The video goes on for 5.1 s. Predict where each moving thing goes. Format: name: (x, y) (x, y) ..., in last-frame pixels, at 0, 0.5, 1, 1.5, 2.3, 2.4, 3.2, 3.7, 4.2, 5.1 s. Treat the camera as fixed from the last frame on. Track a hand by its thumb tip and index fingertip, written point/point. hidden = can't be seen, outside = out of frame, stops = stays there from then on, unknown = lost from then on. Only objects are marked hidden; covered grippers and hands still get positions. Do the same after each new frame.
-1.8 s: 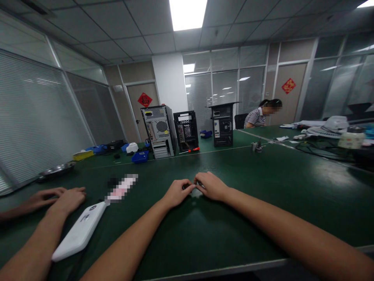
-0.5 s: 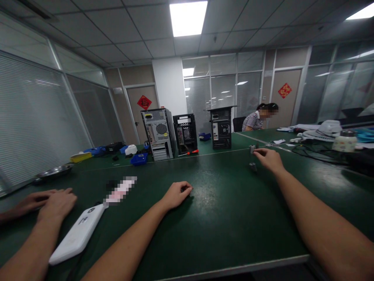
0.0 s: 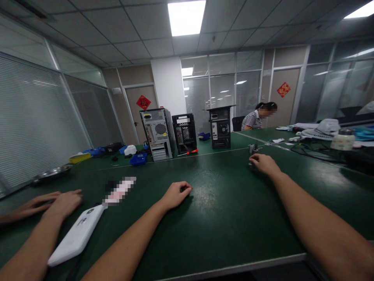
small gray metal cylinder: (252, 165) (252, 167) (252, 166) (239, 166) (196, 191) (196, 191) (195, 192) (225, 177) (246, 165) (248, 170)
right hand: (251, 160)/(250, 159) (250, 162)/(251, 162) (250, 162)/(250, 163) (238, 166)/(235, 161) (198, 196)/(189, 189) (199, 193)/(188, 186) (194, 197)/(193, 192) (210, 170)/(209, 172) (245, 160)/(244, 164) (252, 155)/(252, 155)

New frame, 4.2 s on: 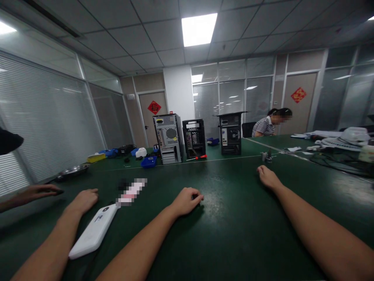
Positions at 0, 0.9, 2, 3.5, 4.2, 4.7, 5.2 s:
right hand: (259, 169)/(257, 172) (267, 164)/(266, 164) (260, 173)/(260, 174) (258, 174)/(259, 174) (256, 173)/(260, 175) (257, 175)/(258, 176) (255, 173)/(252, 177)

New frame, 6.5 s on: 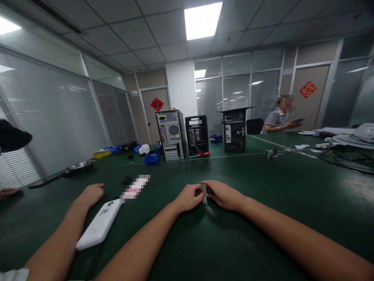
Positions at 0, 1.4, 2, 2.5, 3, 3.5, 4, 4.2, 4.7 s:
small gray metal cylinder: (208, 192) hidden (266, 171) (268, 174) (268, 174) (268, 174) (268, 174) (267, 174) hidden
right hand: (209, 197)/(201, 185) (246, 165)/(247, 168) (267, 160)/(265, 166) (266, 166)/(267, 165) (263, 168)/(263, 167) (265, 168)/(268, 169) (265, 168)/(271, 171) (264, 168)/(267, 170) (258, 165)/(254, 167)

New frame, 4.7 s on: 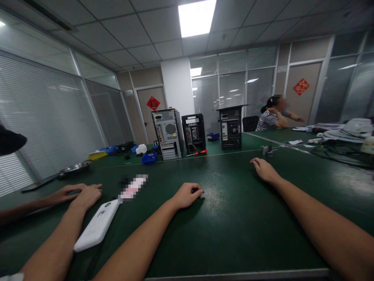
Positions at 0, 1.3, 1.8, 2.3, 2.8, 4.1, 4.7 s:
right hand: (253, 162)/(250, 164) (218, 173)/(212, 170) (207, 196)/(204, 193) (228, 169)/(229, 172) unknown

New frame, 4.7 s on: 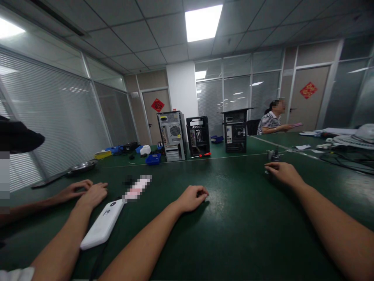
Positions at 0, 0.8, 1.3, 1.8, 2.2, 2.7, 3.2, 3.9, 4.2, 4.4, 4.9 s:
small gray metal cylinder: (268, 173) (268, 173) (268, 173) (268, 173) (268, 173) (268, 173) (270, 176) (235, 172) (214, 193) (213, 194) hidden
right hand: (267, 167)/(266, 166) (267, 169)/(270, 169) (269, 168)/(271, 170) (271, 170)/(267, 169) (270, 170)/(266, 169) (271, 168)/(272, 171) (266, 171)/(267, 172) (231, 175)/(229, 172) (212, 196)/(213, 193) (211, 200)/(211, 195) (220, 180)/(213, 176)

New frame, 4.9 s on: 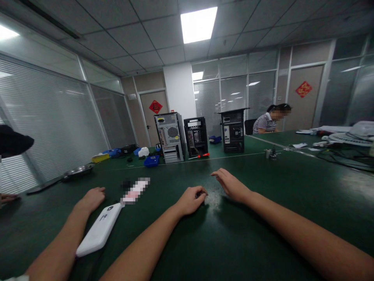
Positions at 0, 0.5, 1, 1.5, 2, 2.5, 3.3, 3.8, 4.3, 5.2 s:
right hand: (218, 181)/(210, 177) (208, 196)/(208, 193) (208, 192)/(207, 191) (221, 179)/(223, 182) (265, 165)/(266, 167) (272, 159)/(271, 163) (271, 167)/(272, 167) (272, 167)/(272, 166) (271, 168)/(270, 166) (271, 168)/(274, 170)

